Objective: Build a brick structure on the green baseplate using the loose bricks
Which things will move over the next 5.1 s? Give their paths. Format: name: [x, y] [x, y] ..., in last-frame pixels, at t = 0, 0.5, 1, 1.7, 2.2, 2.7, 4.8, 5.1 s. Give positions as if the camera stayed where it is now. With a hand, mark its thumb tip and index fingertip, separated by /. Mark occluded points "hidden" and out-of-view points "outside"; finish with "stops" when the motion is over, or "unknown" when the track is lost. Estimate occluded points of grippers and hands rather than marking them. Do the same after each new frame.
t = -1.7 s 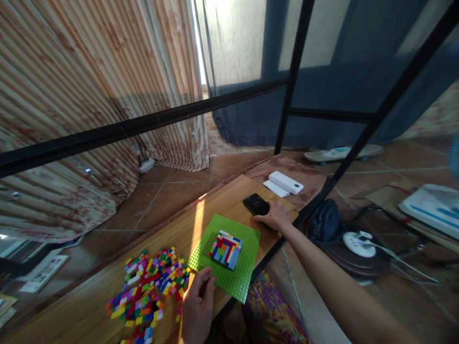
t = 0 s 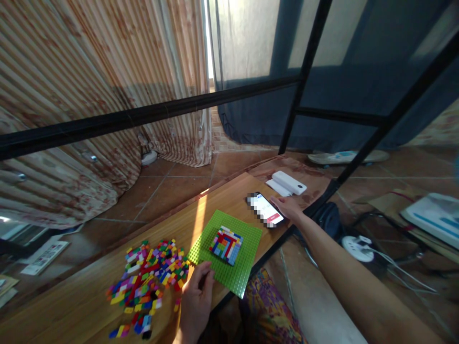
white paper with pen: [279, 187] [279, 187] [279, 187] [279, 187] [284, 180] [285, 182] [214, 321] [222, 314]
right hand: [270, 197]/[273, 208] [272, 198]/[273, 208] [267, 213]/[273, 203] [292, 196]/[286, 190] [288, 181]/[286, 181] [298, 183]/[297, 189] [222, 284]/[226, 272] [225, 278]/[228, 267]

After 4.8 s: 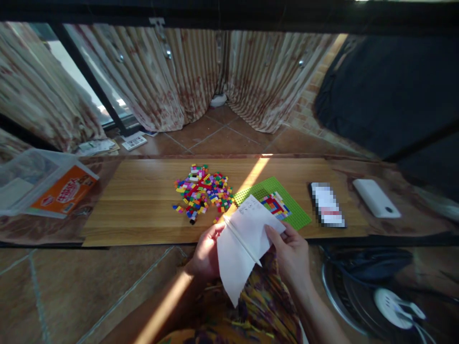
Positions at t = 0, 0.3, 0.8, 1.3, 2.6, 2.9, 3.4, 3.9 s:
white paper with pen: [244, 244] [253, 244] [257, 232] [288, 218] [371, 191] [362, 198] [357, 197] [357, 197]
white power bank: [377, 198] [377, 198] [377, 198] [377, 198] [424, 190] [373, 194] [375, 201] [375, 201]
right hand: [267, 227]/[268, 222] [271, 225]/[271, 220] [282, 235]/[265, 224] [290, 236]/[284, 238] [411, 197]/[427, 193] [364, 200]/[379, 195] [368, 239]/[373, 232] [277, 245]/[275, 236]

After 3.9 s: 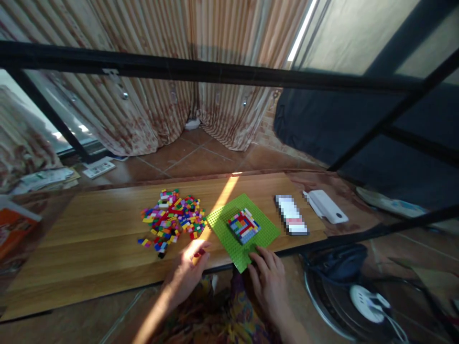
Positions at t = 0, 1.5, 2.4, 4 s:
green baseplate with brick structure: [243, 228] [233, 223] stops
left hand: [205, 253]/[210, 247] [138, 236]/[139, 231] [139, 234]/[143, 230] [141, 234]/[145, 231]
right hand: [252, 266]/[249, 257] [187, 249]/[186, 252] [202, 238]/[199, 237] [246, 211]/[248, 211]

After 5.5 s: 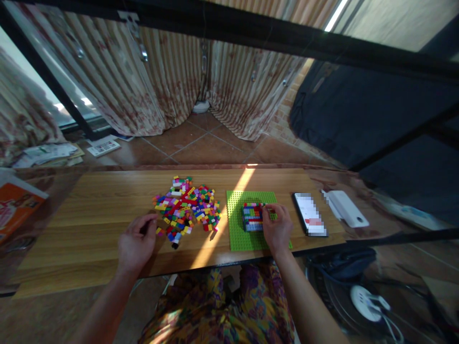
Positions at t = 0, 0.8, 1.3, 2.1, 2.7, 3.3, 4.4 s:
dark red brick: [213, 234] [213, 234] [213, 234] [213, 234] [213, 234] [213, 234] [265, 211]
right hand: [267, 208]/[265, 209] [264, 207]/[265, 208] [270, 203]/[268, 205] [266, 202]/[263, 205] [264, 202]/[263, 205] [231, 228]/[230, 228] [266, 210]/[265, 210]

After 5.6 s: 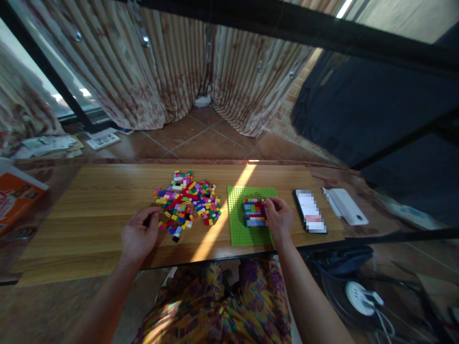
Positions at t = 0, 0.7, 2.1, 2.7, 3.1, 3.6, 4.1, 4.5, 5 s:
small red brick: hidden hidden [212, 228] [218, 230] [217, 227] [204, 235] stops
small yellow brick: hidden hidden hidden hidden hidden hidden hidden [218, 220] [229, 219]
right hand: [268, 199]/[265, 201] [268, 198]/[265, 202] [211, 227]/[207, 226] [216, 229]/[211, 228] [218, 225]/[213, 225] [221, 222]/[218, 215] [222, 222]/[218, 221] [219, 222]/[213, 218] [230, 220]/[227, 219]

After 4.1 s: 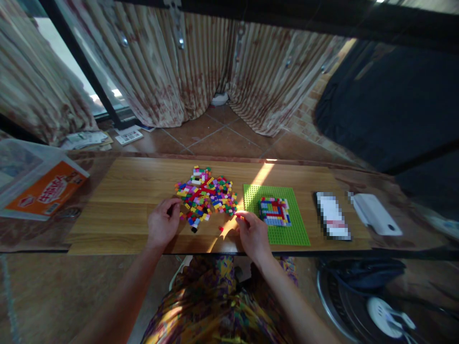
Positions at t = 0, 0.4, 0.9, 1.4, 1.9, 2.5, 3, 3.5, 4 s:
small yellow brick: hidden [234, 215] [246, 214] [295, 212] [289, 211] [288, 211] [286, 210] [288, 209] [285, 206]
right hand: [239, 218]/[234, 216] [235, 217]/[229, 213] [247, 215]/[244, 215] [296, 213]/[295, 212] [287, 210]/[289, 212] [286, 209]/[289, 211] [285, 207]/[288, 211] [291, 207]/[288, 210] [286, 206]/[287, 208]

